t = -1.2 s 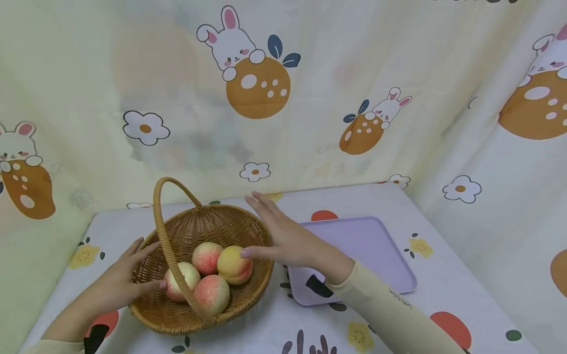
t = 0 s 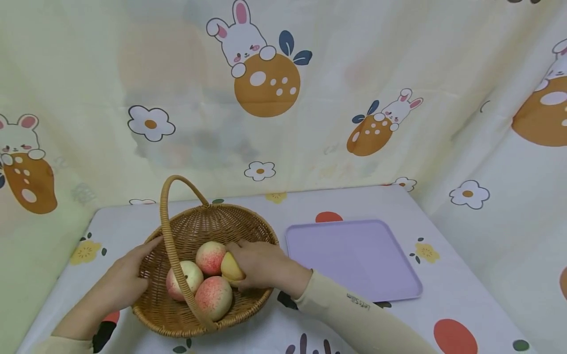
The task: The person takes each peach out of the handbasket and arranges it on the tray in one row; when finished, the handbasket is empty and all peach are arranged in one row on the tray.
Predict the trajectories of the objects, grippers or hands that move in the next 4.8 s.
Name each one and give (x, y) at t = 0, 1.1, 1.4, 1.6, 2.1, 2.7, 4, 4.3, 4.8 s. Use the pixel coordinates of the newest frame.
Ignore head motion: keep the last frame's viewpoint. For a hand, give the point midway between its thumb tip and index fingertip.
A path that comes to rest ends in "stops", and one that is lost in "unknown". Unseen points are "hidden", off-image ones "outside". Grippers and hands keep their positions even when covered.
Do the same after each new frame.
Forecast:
yellow peach with red blush: (233, 266) (301, 216) (311, 235) (306, 250) (306, 254) stops
pink speckled peach: (214, 297) (214, 297) (214, 297) (214, 297) (214, 297) (214, 297) (210, 303) (212, 301) (227, 273)
right hand: (241, 264) (309, 210) (315, 228) (310, 240) (314, 250) (291, 218) (218, 300) (221, 299) (236, 270)

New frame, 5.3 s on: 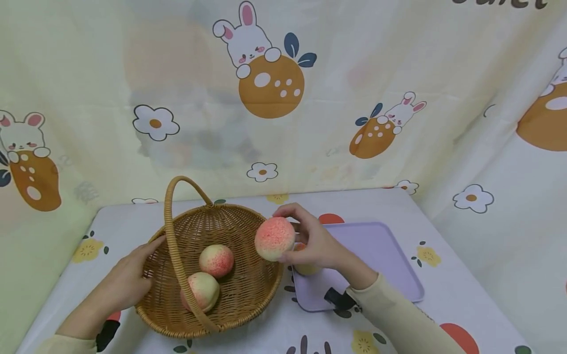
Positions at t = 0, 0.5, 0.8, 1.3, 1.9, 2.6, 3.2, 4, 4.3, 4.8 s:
pink speckled peach: (275, 239) (320, 226) (335, 231) (340, 251) (340, 256) stops
cream and red peach: (216, 261) (216, 261) (216, 261) (216, 261) (216, 261) (216, 261) (216, 261) (216, 261) (219, 262) (229, 269)
right hand: (285, 234) (329, 222) (343, 227) (346, 247) (346, 253) (342, 221) (265, 221) (234, 258) (234, 263) (239, 265)

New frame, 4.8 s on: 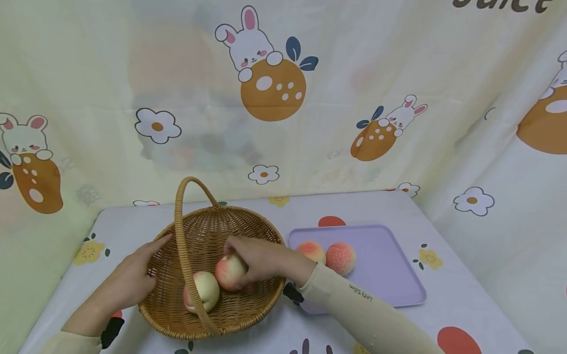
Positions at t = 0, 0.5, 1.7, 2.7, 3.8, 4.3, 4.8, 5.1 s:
cream and red peach: (231, 271) (235, 280) (337, 227) (371, 256) (365, 259) stops
right hand: (241, 267) (246, 278) (342, 222) (370, 250) (308, 225) (233, 254) (215, 287) (212, 293)

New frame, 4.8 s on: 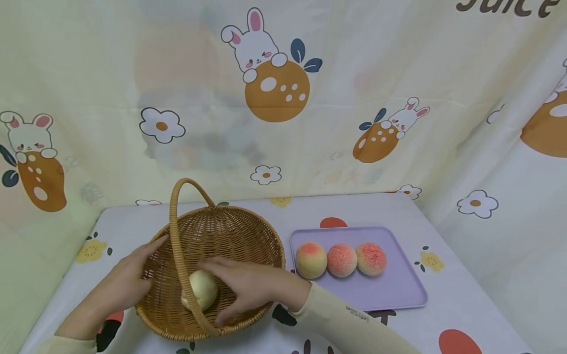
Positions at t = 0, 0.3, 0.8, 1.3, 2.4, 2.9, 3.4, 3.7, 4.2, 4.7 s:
pale cream peach with pink blush: (200, 290) (200, 293) (208, 299) (211, 299) (278, 236) (343, 225) (388, 232) (395, 240) (398, 252) (400, 258)
right hand: (218, 287) (215, 292) (220, 295) (222, 296) (284, 230) (345, 217) (387, 222) (395, 230) (396, 240) (401, 243)

